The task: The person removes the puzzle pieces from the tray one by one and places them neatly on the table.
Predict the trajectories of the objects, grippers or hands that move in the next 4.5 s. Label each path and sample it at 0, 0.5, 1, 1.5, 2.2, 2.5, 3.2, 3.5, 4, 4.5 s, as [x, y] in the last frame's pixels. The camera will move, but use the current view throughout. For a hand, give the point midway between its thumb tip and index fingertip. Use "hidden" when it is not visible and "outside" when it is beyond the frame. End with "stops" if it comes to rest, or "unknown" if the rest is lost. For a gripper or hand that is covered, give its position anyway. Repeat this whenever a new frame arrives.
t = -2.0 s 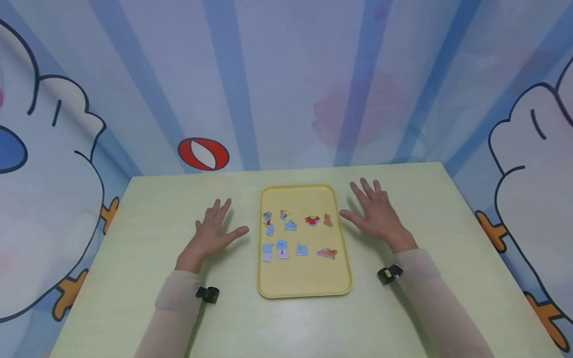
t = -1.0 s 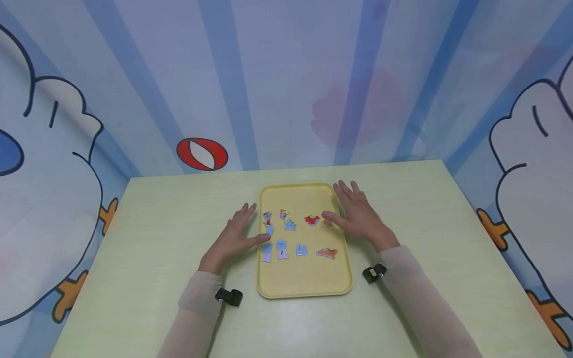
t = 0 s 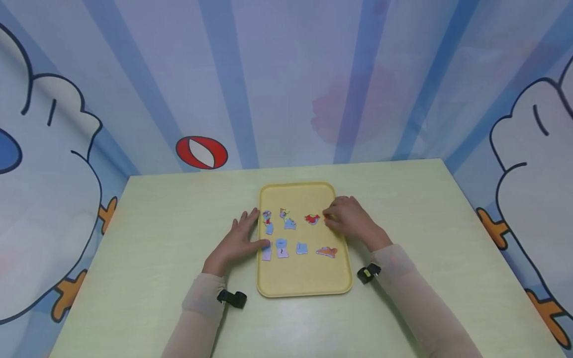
small orange puzzle piece: [327, 217] [327, 216] [332, 213] [343, 210] [363, 209] [372, 209] [395, 210] [402, 212] stops
right hand: [321, 215] [322, 216] [327, 210] [337, 209] [355, 209] [362, 210] [382, 211] [389, 212] stops

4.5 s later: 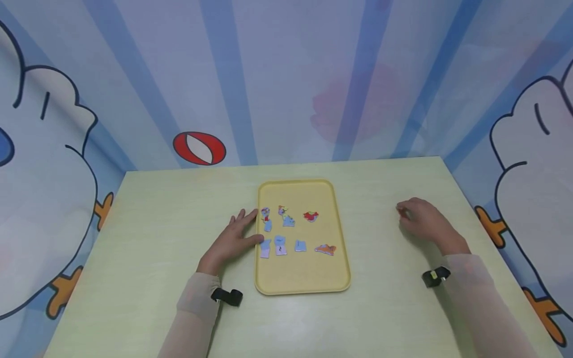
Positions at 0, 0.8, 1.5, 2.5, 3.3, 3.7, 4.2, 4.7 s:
right hand: [389, 210] [359, 198] [324, 198] [310, 206] [309, 215] [310, 213] stops

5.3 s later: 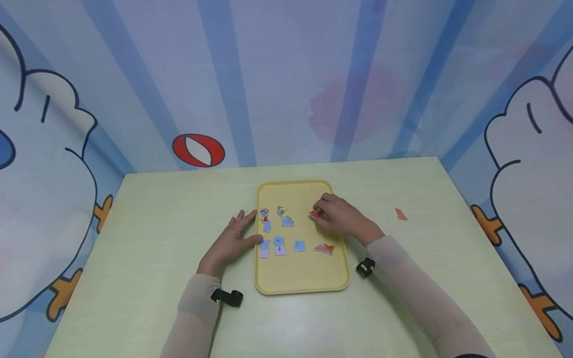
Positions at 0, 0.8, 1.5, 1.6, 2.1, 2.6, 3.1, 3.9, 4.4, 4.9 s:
red puzzle piece: [316, 214] [329, 212] [349, 214] [351, 214] [368, 214] [376, 214] [381, 215] [384, 216] hidden hidden
right hand: [312, 213] [324, 213] [343, 213] [345, 213] [360, 213] [368, 214] [373, 214] [375, 216] [369, 206] [348, 201]

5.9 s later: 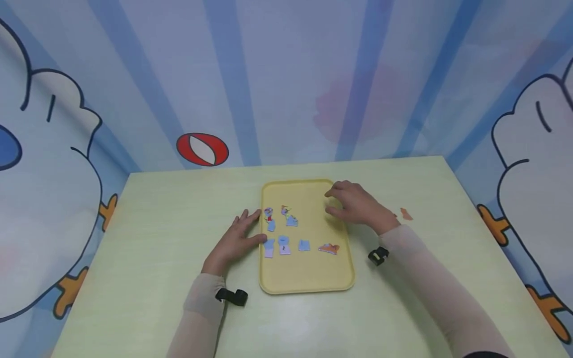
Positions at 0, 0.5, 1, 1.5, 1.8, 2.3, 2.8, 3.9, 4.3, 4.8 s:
blue and yellow puzzle piece: [289, 217] [289, 217] [289, 217] [289, 217] [289, 217] [289, 217] [289, 216] [300, 215] [306, 213] [316, 209]
right hand: [324, 201] [313, 203] [304, 205] [294, 206] [290, 208] [285, 213] [284, 213] [297, 213] [302, 212] [312, 208]

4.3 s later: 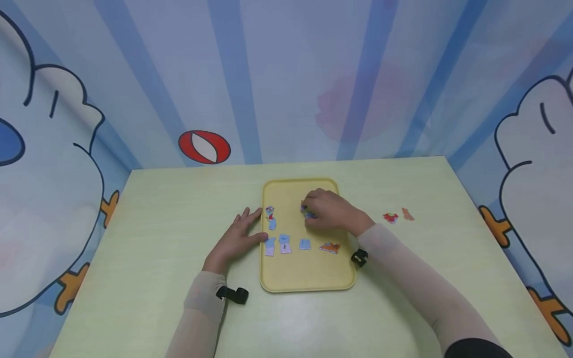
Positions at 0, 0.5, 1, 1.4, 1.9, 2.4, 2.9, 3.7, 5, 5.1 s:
blue and yellow puzzle piece: [307, 212] [317, 208] [327, 208] [337, 209] [349, 212] [360, 213] [367, 214] [376, 216] hidden hidden
right hand: [304, 211] [314, 207] [322, 208] [331, 208] [340, 208] [351, 210] [357, 211] [364, 213] [347, 204] [343, 203]

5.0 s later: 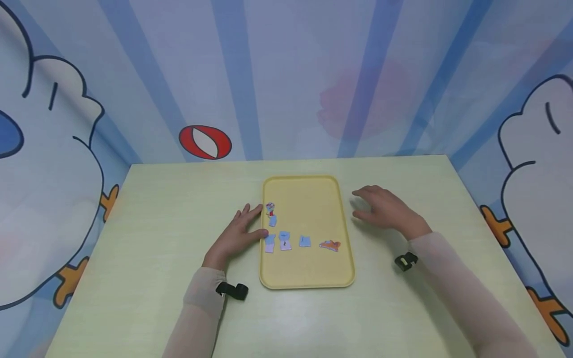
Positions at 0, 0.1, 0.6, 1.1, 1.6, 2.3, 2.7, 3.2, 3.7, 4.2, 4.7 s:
right hand: [348, 202] [343, 201] [323, 199] [310, 199] [296, 200] [279, 206] [274, 208] [270, 212] [269, 213] [270, 213] [275, 212]

